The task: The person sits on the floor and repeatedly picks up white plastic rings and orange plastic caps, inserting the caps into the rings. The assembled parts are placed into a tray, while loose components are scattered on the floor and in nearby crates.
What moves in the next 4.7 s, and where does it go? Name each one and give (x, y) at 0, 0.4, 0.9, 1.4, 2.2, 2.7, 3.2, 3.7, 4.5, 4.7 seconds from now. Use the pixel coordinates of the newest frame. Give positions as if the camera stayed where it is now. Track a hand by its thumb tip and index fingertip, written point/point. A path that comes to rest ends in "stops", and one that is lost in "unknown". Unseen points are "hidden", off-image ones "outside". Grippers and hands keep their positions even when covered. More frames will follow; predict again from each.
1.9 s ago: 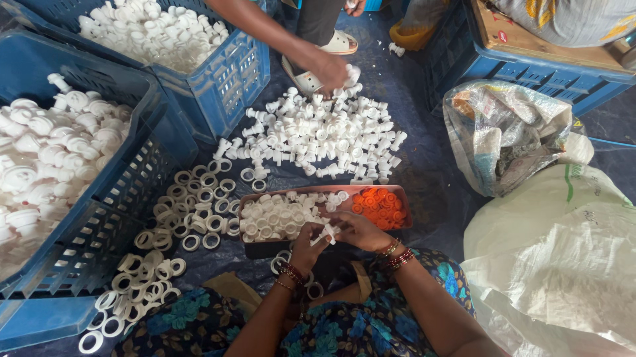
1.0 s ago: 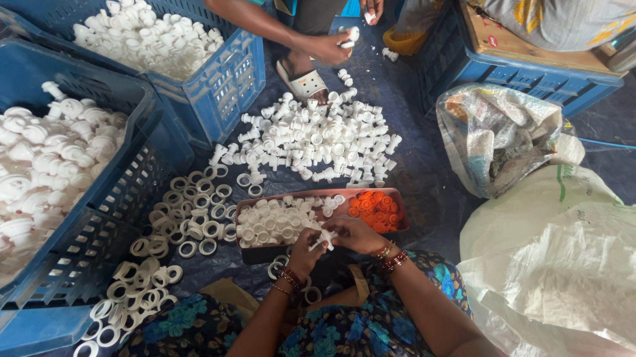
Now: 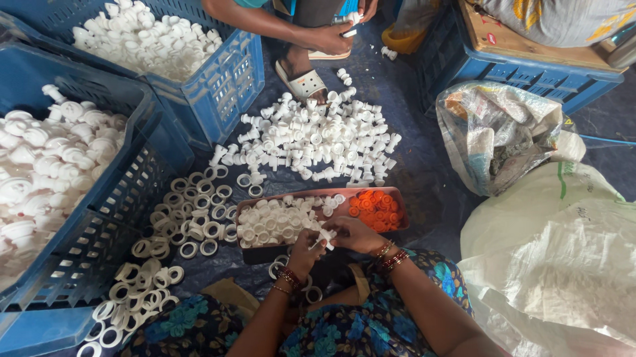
white plastic tap body: hidden hidden hidden hidden hidden (246, 176) (282, 182) (321, 241) (318, 235) (317, 233)
left hand: (325, 241)/(318, 234) (325, 242)/(320, 238) (328, 247)/(322, 243) (324, 245)/(319, 243) (332, 252)/(315, 233) (333, 245)/(326, 232) (330, 245)/(321, 229) (329, 245)/(322, 231) (327, 238)/(316, 230) (326, 237)/(315, 230)
right hand: (332, 243)/(326, 227) (328, 247)/(322, 231) (329, 245)/(326, 235) (327, 244)/(321, 234) (329, 230)/(333, 229) (244, 180)/(247, 171) (279, 188)/(274, 174) (332, 229)/(332, 225) (380, 199)/(384, 198) (380, 208)/(385, 202)

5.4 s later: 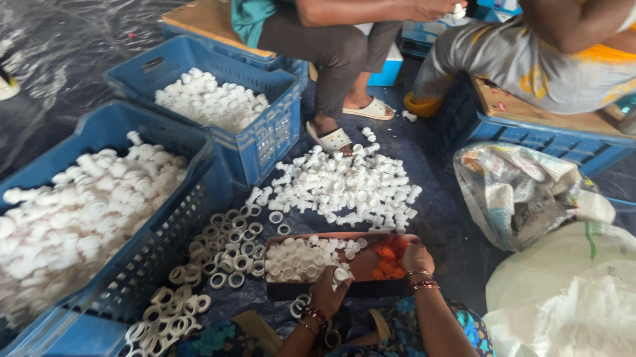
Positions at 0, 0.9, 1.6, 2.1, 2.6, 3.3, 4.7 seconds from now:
right hand: (408, 248)/(410, 249) (393, 253)/(389, 249) (385, 255)/(385, 249) (386, 257)/(386, 250) (384, 257)/(386, 251) (385, 254)/(385, 251) (384, 252)/(386, 250)

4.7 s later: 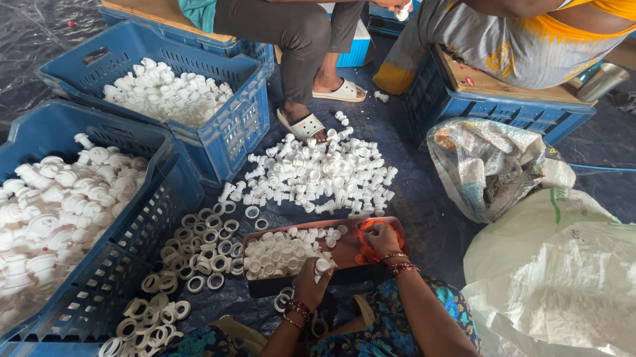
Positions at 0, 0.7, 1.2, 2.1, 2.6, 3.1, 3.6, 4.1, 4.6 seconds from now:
white plastic tap body: (322, 268) (321, 269) (317, 276) (314, 277) (315, 277) (316, 277) (310, 274) (307, 270) (319, 275)
orange cap: (372, 231) (329, 256) (322, 272) (319, 274) (319, 273) (320, 273) (312, 270) (307, 266) (319, 272)
left hand: (332, 269)/(322, 261) (328, 274)/(318, 259) (327, 283)/(313, 268) (328, 281)/(312, 269) (327, 282)/(312, 267) (325, 283)/(313, 269) (322, 274)/(304, 265) (319, 270)/(300, 264) (326, 280)/(313, 266)
right hand: (364, 235)/(366, 233) (336, 253)/(333, 247) (328, 270)/(325, 264) (323, 272)/(323, 268) (320, 274)/(320, 267) (321, 275)/(319, 270) (351, 244)/(350, 241) (334, 268)/(331, 263) (332, 268)/(325, 262)

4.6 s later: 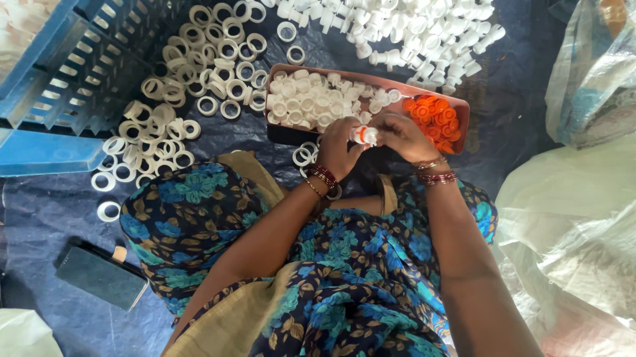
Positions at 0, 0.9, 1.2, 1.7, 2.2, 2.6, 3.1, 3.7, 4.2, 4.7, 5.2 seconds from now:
white plastic tap body: (362, 137) (359, 140) (335, 105) (336, 115) (359, 128) (362, 133) (360, 136) (361, 133) (359, 136) (355, 141) (359, 142)
white plastic ring: hidden hidden hidden (345, 162) (363, 122) (367, 129) (365, 131) (367, 130) (364, 131) (359, 133) (362, 136)
left hand: (366, 145)/(358, 124) (364, 147)/(364, 125) (344, 111)/(338, 97) (345, 117)/(342, 108) (359, 132)/(354, 124) (359, 138)/(354, 129) (360, 139)/(354, 131) (360, 138)/(354, 127) (358, 139)/(352, 128) (358, 141)/(352, 131) (357, 141)/(351, 136)
right hand: (379, 134)/(373, 125) (374, 137)/(375, 126) (339, 170)/(334, 160) (341, 170)/(341, 152) (365, 132)/(366, 115) (369, 143)/(365, 119) (368, 138)/(369, 120) (369, 141)/(370, 114) (367, 139)/(367, 113) (362, 136)/(364, 130) (363, 140)/(362, 129)

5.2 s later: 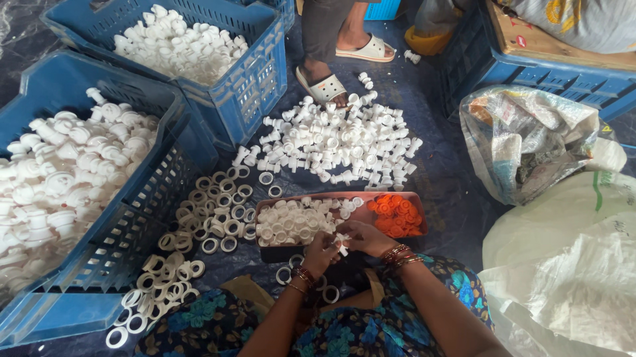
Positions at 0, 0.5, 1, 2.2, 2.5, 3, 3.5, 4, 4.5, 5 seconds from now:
white plastic tap body: hidden hidden hidden (314, 168) (329, 225) (335, 230) (336, 233) (337, 232) (334, 228) (331, 227)
orange cap: hidden hidden hidden hidden hidden hidden (347, 226) (341, 230) (336, 224) (332, 223)
left hand: (339, 243)/(334, 240) (341, 245)/(338, 242) (352, 243)/(353, 230) (325, 211)/(310, 207) (338, 226)/(335, 218) (349, 237)/(338, 222) (348, 237)/(335, 222) (345, 237)/(336, 223) (345, 231)/(330, 220) (343, 229)/(327, 220)
right hand: (342, 241)/(341, 232) (345, 244)/(337, 233) (356, 230)/(352, 232) (312, 175)/(306, 168) (364, 203)/(354, 192) (391, 217)/(391, 212) (354, 223)/(353, 218) (346, 228)/(345, 223) (362, 212)/(361, 207) (347, 218)/(349, 213)

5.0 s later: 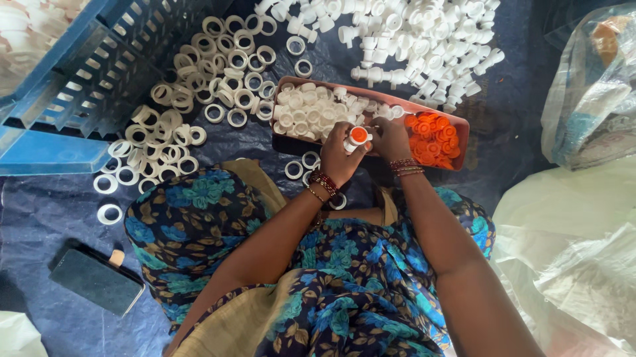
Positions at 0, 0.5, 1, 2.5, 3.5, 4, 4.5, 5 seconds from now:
white plastic tap body: (356, 139) (358, 140) (356, 138) (335, 121) (367, 142) (369, 145) (366, 144) (365, 140)
left hand: (370, 145)/(354, 128) (369, 147)/(356, 129) (363, 147)/(356, 126) (340, 120)/(342, 114) (366, 152)/(365, 133) (366, 153)/(365, 137) (367, 153)/(363, 136) (365, 148)/(361, 131)
right hand: (370, 130)/(374, 125) (381, 131)/(379, 122) (371, 138)/(378, 131) (334, 185)/(334, 175) (375, 153)/(373, 128) (378, 155)/(379, 125) (376, 157)/(377, 131) (375, 145)/(378, 114)

